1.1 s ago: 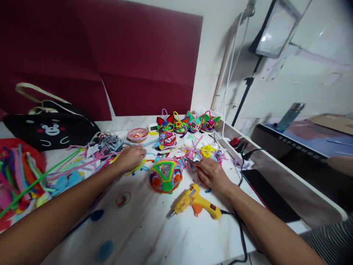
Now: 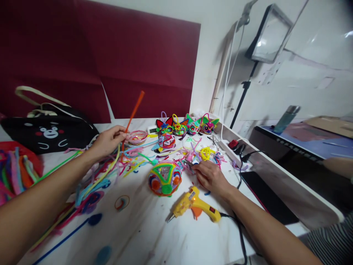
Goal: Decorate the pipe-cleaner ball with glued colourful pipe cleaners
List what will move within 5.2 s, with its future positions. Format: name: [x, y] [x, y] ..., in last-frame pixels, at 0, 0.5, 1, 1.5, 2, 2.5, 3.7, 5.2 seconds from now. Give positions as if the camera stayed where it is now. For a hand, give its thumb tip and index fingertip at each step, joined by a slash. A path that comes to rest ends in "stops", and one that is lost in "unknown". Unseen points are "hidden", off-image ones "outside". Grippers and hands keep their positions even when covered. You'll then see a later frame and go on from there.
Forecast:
red-handled scissors: [196, 172] [195, 171] [196, 174] [198, 181] stops
orange pipe cleaner: [131, 121] [72, 84] [131, 155] [136, 172] [121, 169] [115, 175] [108, 172] [60, 178]
left hand: [127, 135]/[127, 134] [95, 112]/[95, 112] [131, 158]/[143, 150] [143, 175]/[156, 168] [153, 162]/[157, 160] [151, 167]/[149, 170] [148, 165]/[152, 167] [106, 170]/[107, 164]
right hand: [197, 170]/[192, 172] [197, 171]/[192, 172] [197, 170]/[192, 161] [194, 177]/[186, 174] [175, 164]/[171, 165] [170, 165]/[171, 163] [168, 167]/[170, 164] [173, 161]/[175, 162]

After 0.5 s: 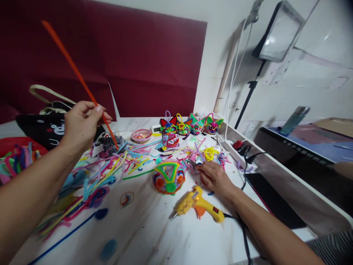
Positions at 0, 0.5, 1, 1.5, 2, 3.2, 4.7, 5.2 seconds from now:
red-handled scissors: [200, 171] [200, 173] [201, 179] stops
orange pipe cleaner: [83, 82] [137, 153] [142, 169] [128, 166] [121, 171] [115, 168] [70, 172] [54, 168]
bunch of assorted pipe cleaners: [91, 188] [91, 188] [91, 188] [91, 188] [91, 188] [91, 188] [91, 188] [83, 190]
left hand: [104, 110]/[104, 110] [137, 155]/[148, 148] [148, 173]/[161, 166] [158, 160]/[162, 158] [156, 164]/[154, 168] [153, 163]/[156, 165] [112, 166]/[113, 160] [107, 148]/[108, 146]
right hand: [201, 170]/[196, 172] [201, 169]/[197, 161] [199, 176]/[190, 173] [180, 163]/[176, 163] [175, 164]/[175, 162] [173, 165]/[175, 162] [178, 160]/[180, 160] [178, 160]/[179, 160]

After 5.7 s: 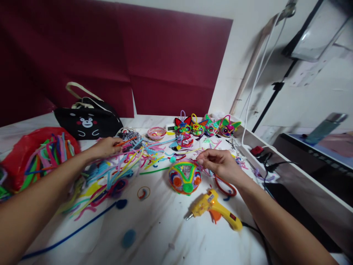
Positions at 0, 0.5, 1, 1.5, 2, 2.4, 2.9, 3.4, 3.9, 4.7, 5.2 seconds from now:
orange pipe cleaner: [85, 157] [88, 163] [96, 162] [94, 161] [93, 151] [92, 147] [104, 123] [119, 177] [110, 176] [125, 175] [120, 176]
short magenta pipe cleaner: hidden hidden hidden hidden hidden [122, 138] [119, 119] [149, 159] [156, 165] [158, 171] [156, 175]
bunch of assorted pipe cleaners: [108, 179] [111, 179] [115, 177] [114, 178] [112, 176] [112, 176] [136, 163] stops
left hand: [126, 148]/[125, 144] [131, 160]/[130, 155] [143, 158]/[144, 155] [140, 155]/[140, 151] [128, 147]/[126, 143] [121, 139]/[123, 138] [111, 124]/[113, 126] [148, 160]/[143, 167] [152, 163]/[151, 168] [147, 173]/[154, 170] [152, 176]/[156, 171]
right hand: [197, 162]/[197, 163] [197, 163]/[197, 164] [196, 164]/[196, 165] [197, 163]/[196, 165] [196, 164]/[195, 166] [196, 164]/[196, 166] [198, 161]/[198, 162] [205, 155]/[206, 155] [219, 144]/[218, 144] [240, 136]/[239, 136] [223, 159]/[225, 161]

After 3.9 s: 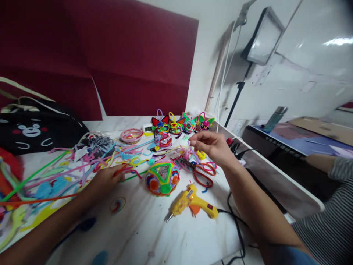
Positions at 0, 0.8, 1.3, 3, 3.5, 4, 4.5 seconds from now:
orange pipe cleaner: [63, 197] [91, 191] [82, 194] [78, 174] stops
long dark blue pipe cleaner: [65, 238] hidden hidden hidden [6, 249] [23, 226] [32, 218]
short magenta pipe cleaner: [131, 172] [137, 178] [133, 183] [127, 188] stops
bunch of assorted pipe cleaners: [72, 180] [72, 180] [72, 180] [72, 180] [47, 206] [50, 203] [50, 202]
left hand: [126, 171]/[126, 176] [121, 183]/[131, 177] [128, 185]/[133, 178] unknown
right hand: [190, 143]/[191, 142] [209, 133]/[209, 133] [200, 155]/[202, 157] [201, 161]/[198, 161] stops

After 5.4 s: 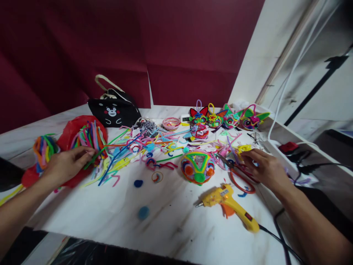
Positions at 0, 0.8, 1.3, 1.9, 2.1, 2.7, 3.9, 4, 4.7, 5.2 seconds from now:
yellow hot glue gun: [226, 200] [226, 200] [226, 200] [224, 196] [225, 198] [259, 166] [235, 168] stops
left hand: [93, 152]/[92, 152] [122, 155]/[121, 156] [182, 168]/[187, 153] [200, 169]/[208, 151] [199, 167]/[207, 152] [192, 168]/[200, 154] [192, 167]/[200, 157] stops
right hand: [243, 158]/[238, 157] [242, 157]/[236, 157] [230, 168]/[225, 169] [234, 213]/[239, 208] [238, 217]/[241, 209] [255, 183]/[255, 186] [233, 181]/[230, 180] [233, 179]/[230, 179] [231, 179]/[230, 177] [235, 181]/[235, 181]

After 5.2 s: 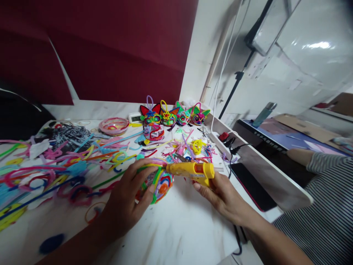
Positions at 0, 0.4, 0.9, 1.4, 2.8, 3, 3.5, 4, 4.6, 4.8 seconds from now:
yellow hot glue gun: [194, 172] [194, 172] [194, 174] [194, 174] [186, 196] [174, 204] stops
right hand: [196, 186]/[196, 185] [196, 187]/[196, 185] [197, 188]/[199, 188] [198, 188]/[203, 192] [194, 203]/[198, 204] [191, 193]/[184, 184] [171, 186]/[160, 174] [170, 182]/[163, 173] [172, 178]/[164, 169] [172, 177]/[164, 169]

